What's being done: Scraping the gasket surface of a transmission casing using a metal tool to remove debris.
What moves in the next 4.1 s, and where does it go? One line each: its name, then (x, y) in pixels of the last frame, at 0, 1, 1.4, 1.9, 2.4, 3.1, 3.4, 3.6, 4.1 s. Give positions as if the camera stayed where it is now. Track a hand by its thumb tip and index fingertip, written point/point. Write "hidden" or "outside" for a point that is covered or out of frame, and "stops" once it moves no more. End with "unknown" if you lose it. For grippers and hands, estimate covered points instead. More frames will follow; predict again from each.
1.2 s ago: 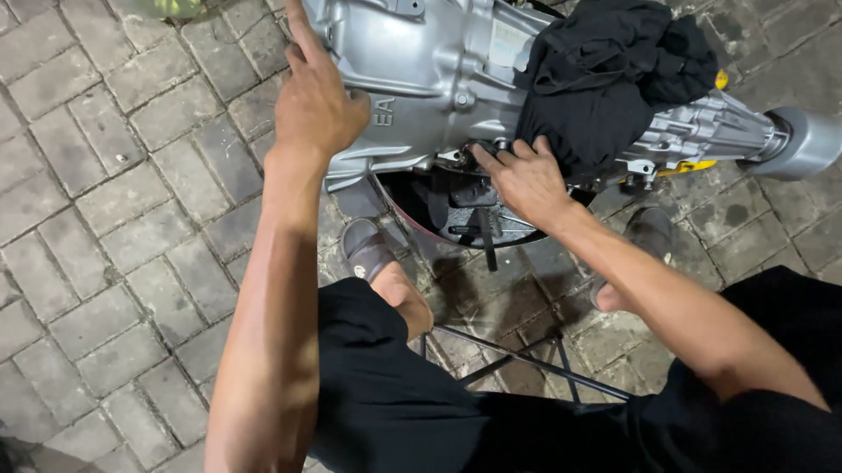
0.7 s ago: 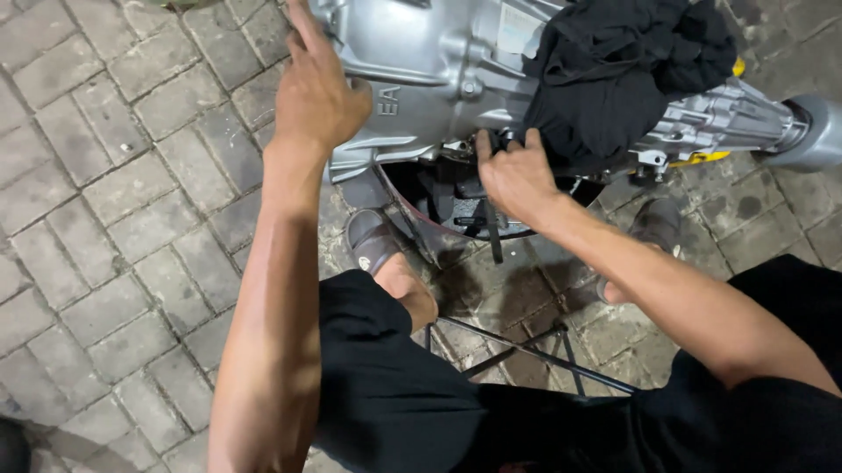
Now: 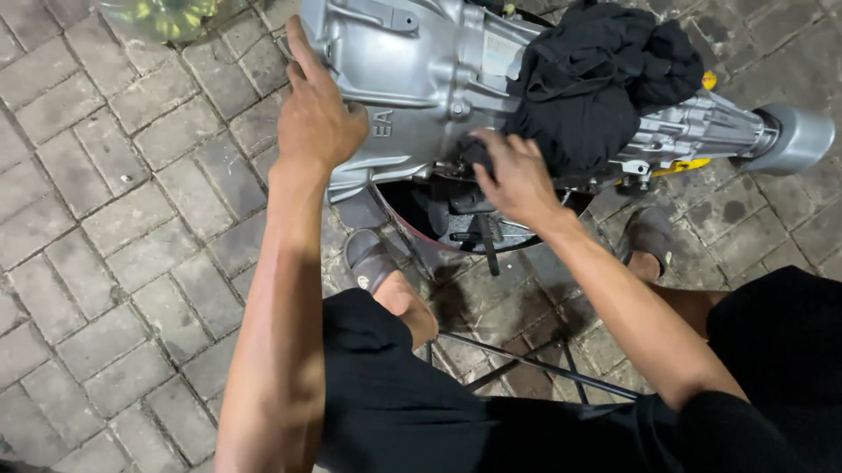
black cloth rag: (599, 84) (611, 73) (570, 91) (555, 104) (573, 94) (572, 86) stops
left hand: (355, 111)/(288, 18) (536, 154)/(529, 148) (491, 190)/(482, 179) (478, 220)/(458, 208) (497, 190)/(471, 168) (490, 190)/(475, 157) (483, 197)/(471, 155) (480, 191)/(470, 151) (495, 195)/(486, 169)
right hand: (479, 166)/(477, 132) (558, 135)/(565, 116) (577, 141)/(585, 120) (579, 268)/(576, 253) (594, 266)/(583, 236) (574, 268)/(564, 235) (573, 272)/(561, 239) (578, 272)/(566, 240) (581, 267)/(568, 237)

